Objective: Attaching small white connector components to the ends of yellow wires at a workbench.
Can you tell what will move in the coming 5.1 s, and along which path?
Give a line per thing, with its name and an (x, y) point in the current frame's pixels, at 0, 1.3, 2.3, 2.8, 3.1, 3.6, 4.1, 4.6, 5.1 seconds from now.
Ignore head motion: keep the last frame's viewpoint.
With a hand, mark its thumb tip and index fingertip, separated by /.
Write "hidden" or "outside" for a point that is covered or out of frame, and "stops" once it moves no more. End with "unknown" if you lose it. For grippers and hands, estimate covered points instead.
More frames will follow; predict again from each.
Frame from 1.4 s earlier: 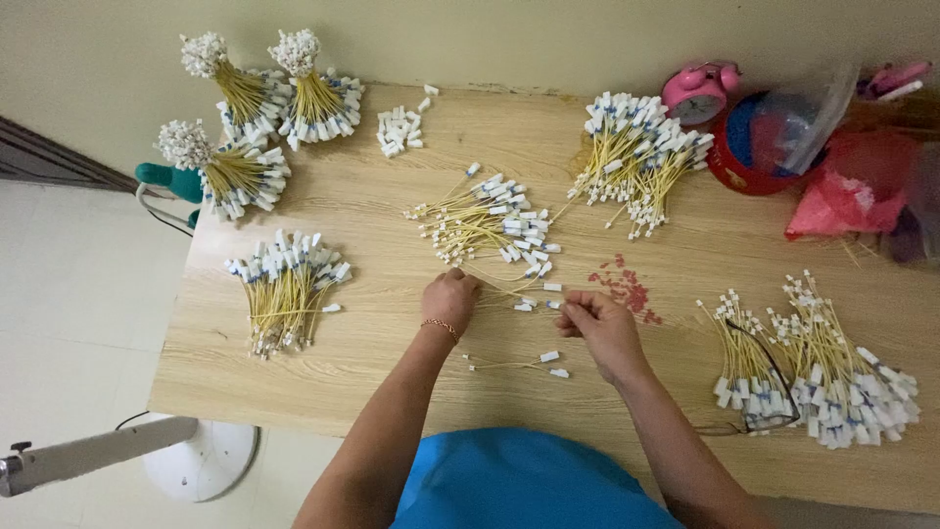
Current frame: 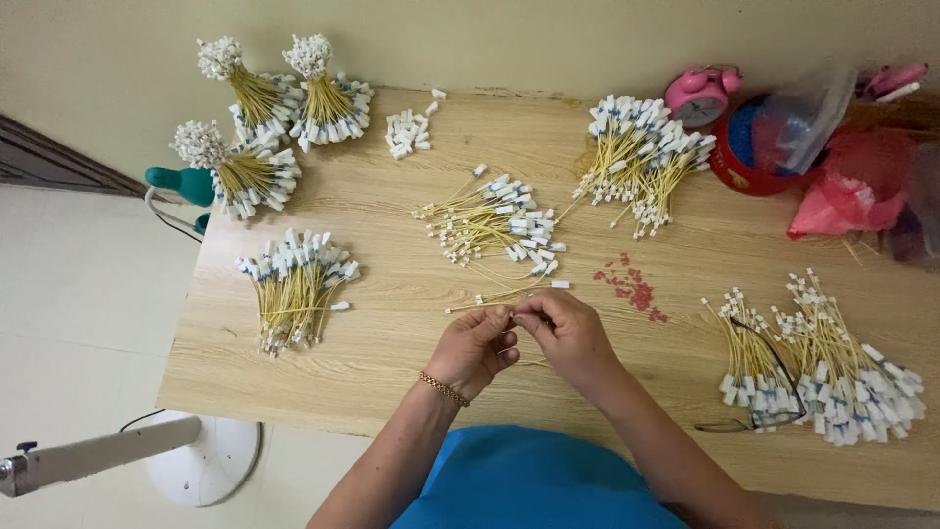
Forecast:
yellow wire with white connectors: (511, 313) (511, 312) (511, 315) (514, 315) (513, 326) (513, 351) stops
left hand: (500, 308)/(511, 315) (502, 306)/(499, 297) (499, 309)/(499, 296) (505, 310)/(502, 298) (503, 323)/(499, 308) (488, 341)/(488, 335) (449, 321)/(445, 311) (455, 313)/(451, 311) (447, 312)/(444, 308)
right hand: (518, 317)/(520, 309) (517, 320)/(521, 312) (519, 323)/(521, 314) (521, 321)/(519, 313) (521, 330)/(518, 326) (574, 310)/(566, 293) (612, 302)/(613, 293) (589, 291)/(596, 287) (585, 289)/(591, 290)

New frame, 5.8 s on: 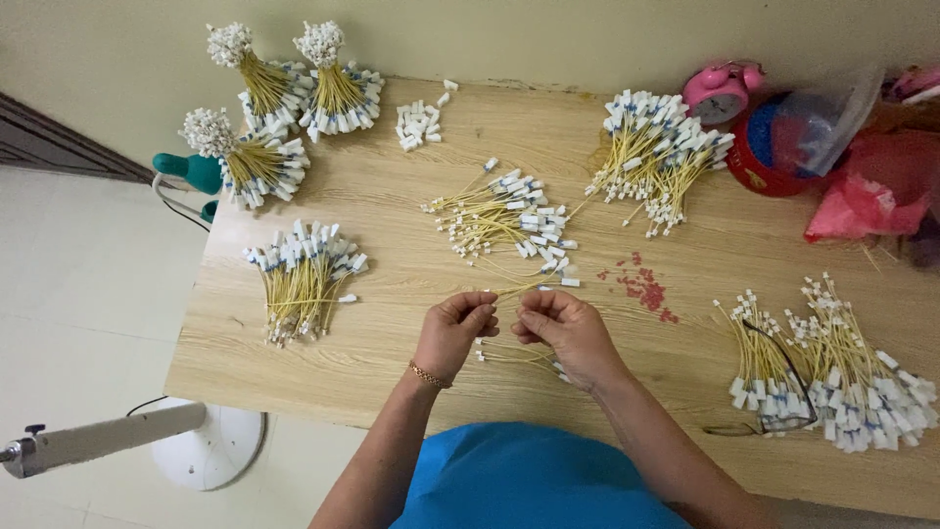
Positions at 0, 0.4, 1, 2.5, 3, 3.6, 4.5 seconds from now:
yellow wire with white connectors: (502, 300) (507, 312) (513, 325) (523, 354) (523, 354) hidden hidden
yellow wire with white connectors: (529, 285) (529, 285) (529, 285) (529, 287) (529, 288) (512, 294) (512, 306)
left hand: (489, 307)/(496, 300) (498, 313)/(495, 293) (502, 328)/(501, 295) (490, 304)/(482, 296) (490, 298)/(486, 296) (488, 301)/(489, 293) (501, 310)/(504, 300)
right hand: (529, 312)/(524, 308) (517, 319)/(517, 312) (519, 330)/(521, 323) (610, 291)/(618, 291) (578, 295)/(577, 292) (525, 309)/(520, 300) (519, 313)/(519, 304)

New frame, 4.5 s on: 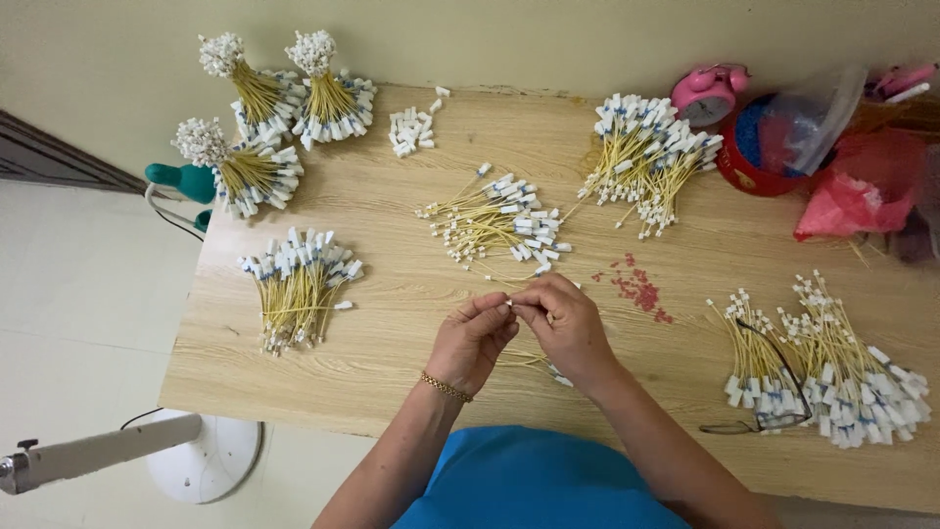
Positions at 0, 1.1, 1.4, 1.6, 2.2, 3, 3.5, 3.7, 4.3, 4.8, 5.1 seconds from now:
yellow wire with white connectors: (510, 303) (501, 333) (496, 334) (500, 328) (517, 350) (517, 350) hidden hidden hidden hidden hidden
yellow wire with white connectors: hidden (534, 274) (534, 274) (534, 274) (534, 274) (532, 274) (510, 298) (504, 304) (512, 309) (508, 312) (503, 317)
left hand: (498, 308)/(501, 298) (492, 330)/(489, 311) (485, 332)/(483, 311) (488, 328)/(487, 309) (472, 327)/(469, 320) (490, 283)/(486, 279) (493, 302)/(496, 296) (494, 305)/(499, 298) (502, 311)/(499, 290) (499, 313)/(499, 291) (492, 317)/(491, 293)
right hand: (516, 309)/(516, 300) (509, 334)/(507, 331) (506, 335)/(500, 332) (507, 329)/(505, 327) (592, 287)/(598, 288) (601, 286)/(604, 284) (536, 299)/(528, 293) (521, 313)/(513, 305) (519, 314)/(517, 305) (511, 318)/(514, 312) (511, 322)/(506, 314)

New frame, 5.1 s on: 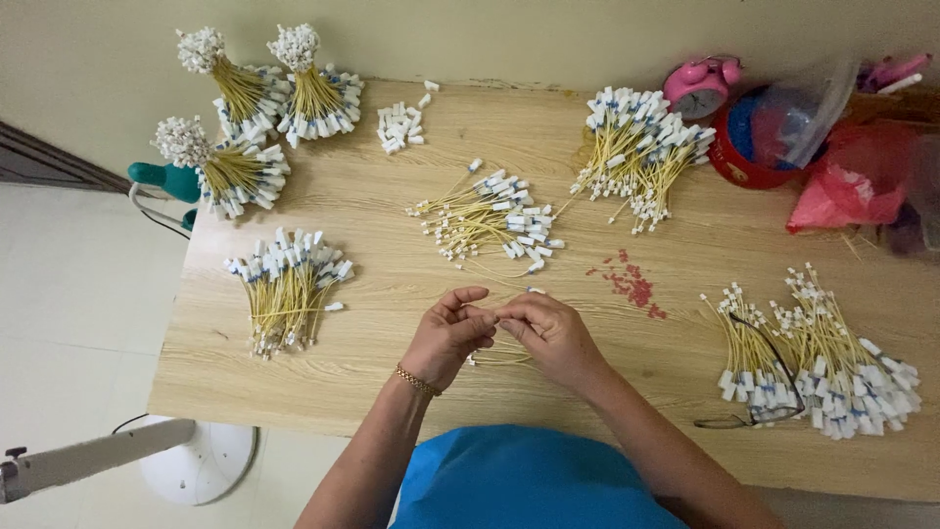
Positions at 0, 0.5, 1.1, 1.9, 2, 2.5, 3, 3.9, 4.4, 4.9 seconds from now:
yellow wire with white connectors: (496, 317) (499, 324) (498, 317) (500, 320) (499, 320) (506, 336) (506, 336) hidden hidden hidden
yellow wire with white connectors: (501, 279) (501, 279) (501, 279) (501, 279) (501, 279) (501, 279) (501, 272) (494, 294) (496, 305) (491, 293)
left hand: (485, 317)/(484, 293) (490, 327)/(490, 305) (485, 317)/(486, 295) (493, 320)/(494, 300) (494, 320)/(495, 299) (446, 311)/(445, 307) (457, 271)/(456, 268) (475, 296)/(481, 293) (484, 306)/(490, 301) (465, 302)/(468, 295)
right hand: (504, 323)/(499, 314) (505, 326)/(498, 323) (506, 319)/(499, 315) (507, 322)/(503, 317) (505, 320)/(502, 317) (585, 290)/(588, 285) (592, 285)/(592, 284) (530, 294)/(537, 297) (521, 298)/(519, 293) (567, 286)/(563, 281)

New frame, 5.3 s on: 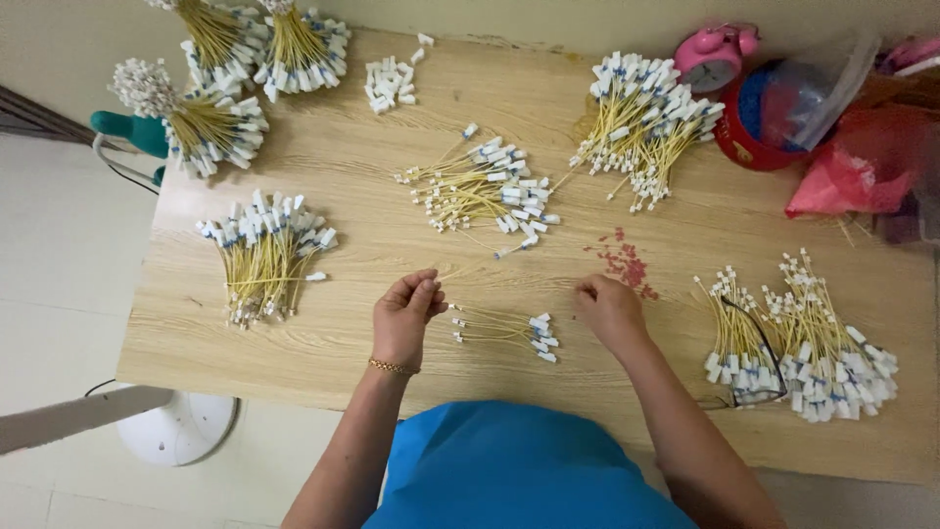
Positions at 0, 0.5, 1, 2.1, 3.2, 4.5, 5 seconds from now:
yellow wire with white connectors: (467, 269) (484, 282) (487, 289) (485, 298) (481, 310) (498, 323) (498, 323)
yellow wire with white connectors: (497, 251) (497, 251) (497, 251) (497, 251) (497, 251) (489, 274) (482, 267)
left hand: (429, 283)/(434, 275) (450, 291)/(457, 285) (469, 295)/(471, 284) (478, 302)/(474, 284) (473, 309)/(473, 290) (445, 280)/(448, 273) (459, 279)/(460, 275)
right hand: (578, 293)/(580, 286) (570, 325)/(575, 319) (518, 300)/(518, 289) (494, 301)/(493, 294) (489, 313)/(484, 310) (582, 281)/(587, 274) (573, 274)/(576, 277)

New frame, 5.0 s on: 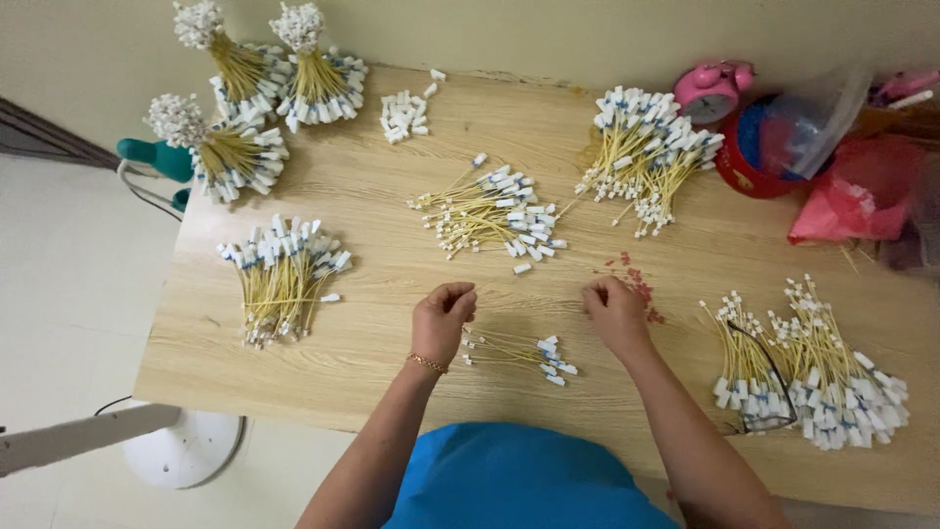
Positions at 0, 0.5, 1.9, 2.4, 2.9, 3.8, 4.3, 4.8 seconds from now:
yellow wire with white connectors: (495, 284) (501, 297) (499, 306) (499, 310) (495, 317) (517, 340) stops
yellow wire with white connectors: hidden hidden hidden hidden hidden (486, 227) (503, 244) (508, 305)
left hand: (472, 295)/(473, 290) (485, 298)/(491, 290) (492, 309)/(489, 287) (491, 307)/(490, 283) (490, 318)/(490, 298) (462, 229)/(470, 223) (481, 232)/(478, 233) (473, 293)/(476, 294)
right hand: (585, 292)/(587, 295) (519, 298)/(514, 292) (504, 313)/(507, 306) (504, 315)/(505, 306) (502, 320)/(500, 316) (618, 290)/(620, 275) (602, 275)/(606, 274) (555, 295)/(559, 298)

